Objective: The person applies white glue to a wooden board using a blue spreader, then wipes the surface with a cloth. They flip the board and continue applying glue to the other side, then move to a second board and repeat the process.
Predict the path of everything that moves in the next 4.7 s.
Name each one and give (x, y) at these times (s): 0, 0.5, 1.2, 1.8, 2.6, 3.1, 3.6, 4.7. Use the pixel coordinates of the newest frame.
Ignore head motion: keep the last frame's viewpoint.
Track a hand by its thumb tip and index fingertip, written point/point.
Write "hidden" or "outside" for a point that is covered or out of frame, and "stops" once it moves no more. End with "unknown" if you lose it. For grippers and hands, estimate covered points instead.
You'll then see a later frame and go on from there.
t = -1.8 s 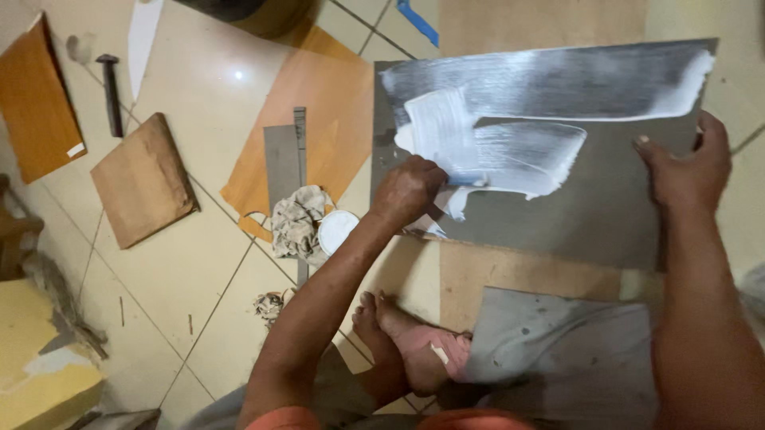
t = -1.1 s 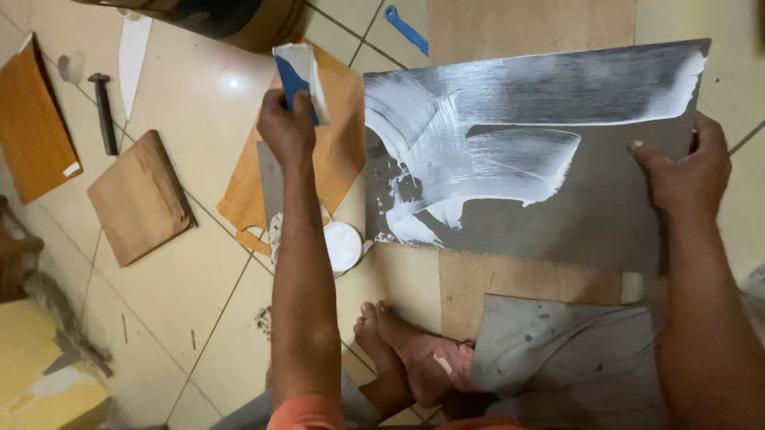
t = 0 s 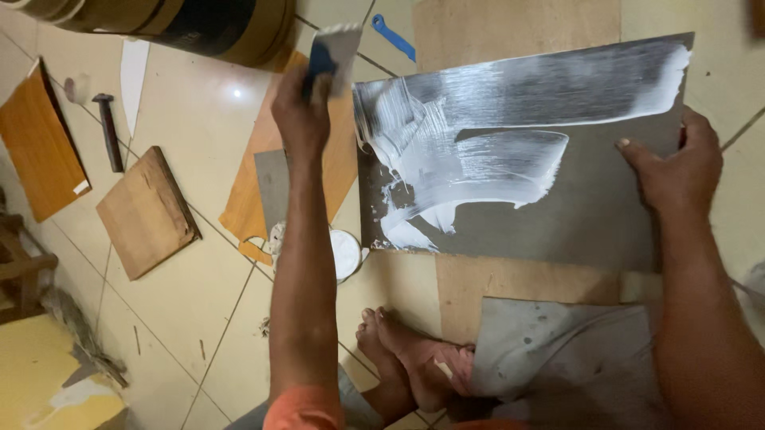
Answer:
blue glue spreader: (331, 57) (405, 105) (658, 64) (567, 97) outside (573, 91) outside (398, 115)
dark gray rectangular board: (514, 158) (500, 155) (488, 159) (514, 157) (498, 154) (498, 154) (500, 154) (522, 149)
left hand: (325, 80)/(318, 81) (403, 123)/(396, 120) (649, 105)/(646, 102) (542, 110)/(538, 106) outside (559, 73)/(569, 66) outside (376, 124)/(378, 117)
right hand: (622, 149)/(668, 118) (607, 151)/(657, 126) (611, 156)/(624, 141) (588, 153)/(631, 128) (588, 156)/(636, 129) (590, 156)/(637, 127) (591, 156)/(636, 128) (621, 166)/(669, 147)

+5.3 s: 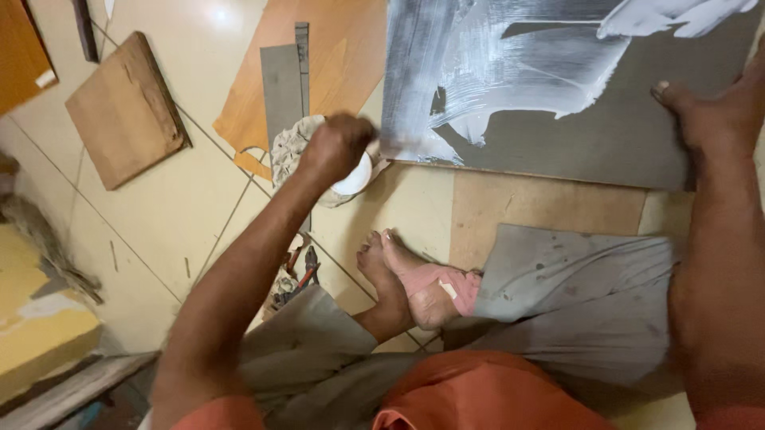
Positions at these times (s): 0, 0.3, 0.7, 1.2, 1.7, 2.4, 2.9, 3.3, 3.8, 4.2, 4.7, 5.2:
blue glue spreader: (385, 143) outside (435, 62) (532, 116) (607, 15) (572, 176) (394, 73) (414, 31) (499, 38) (613, 146) (470, 132) (472, 10)
dark gray rectangular board: (559, 66) (552, 68) (542, 82) (535, 88) (536, 74) (539, 62) (539, 64) (536, 69) (530, 64) (523, 66) stops
left hand: (373, 135)/(373, 137) outside (405, 76)/(409, 72) (529, 140)/(528, 128) (595, 39)/(590, 31) (546, 167)/(545, 159) (390, 84)/(383, 80) (408, 37)/(404, 35) (488, 56)/(488, 44) (602, 183)/(605, 169) (462, 124)/(465, 110) (468, 23)/(463, 17)
right hand: (660, 98)/(754, 37) (649, 100)/outside (648, 97)/(747, 46) (653, 84)/(701, 59) (673, 67)/(700, 34) (695, 55)/(726, 19) (705, 57)/(729, 23) (701, 64)/(726, 31) (692, 62)/(721, 30) (689, 61)/(719, 27) (689, 61)/(713, 30) (684, 68)/(716, 39)

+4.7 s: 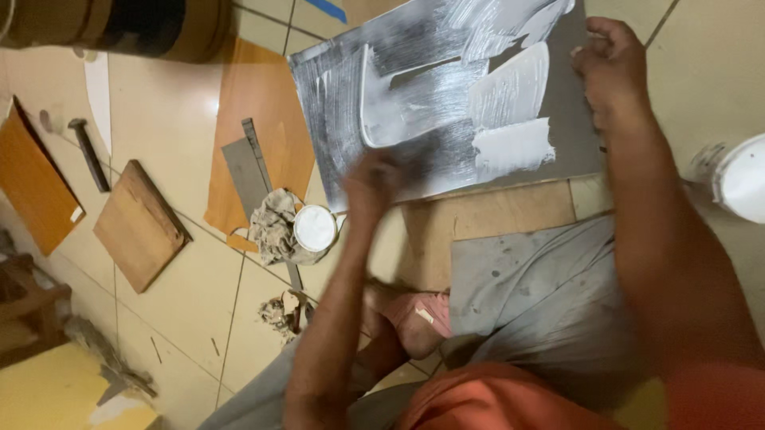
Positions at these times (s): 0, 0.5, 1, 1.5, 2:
blue glue spreader: (400, 171) (373, 71) (550, 37) (412, 140) (310, 164)
left hand: (391, 167)/(389, 155) (373, 82)/(368, 79) (531, 55)/(530, 44) (402, 151)/(400, 145) (303, 171)/(305, 165)
right hand: (575, 54)/(587, 22) (571, 61)/(589, 30) (594, 38)/(593, 18) (570, 51)/(578, 18) (585, 30)/outside

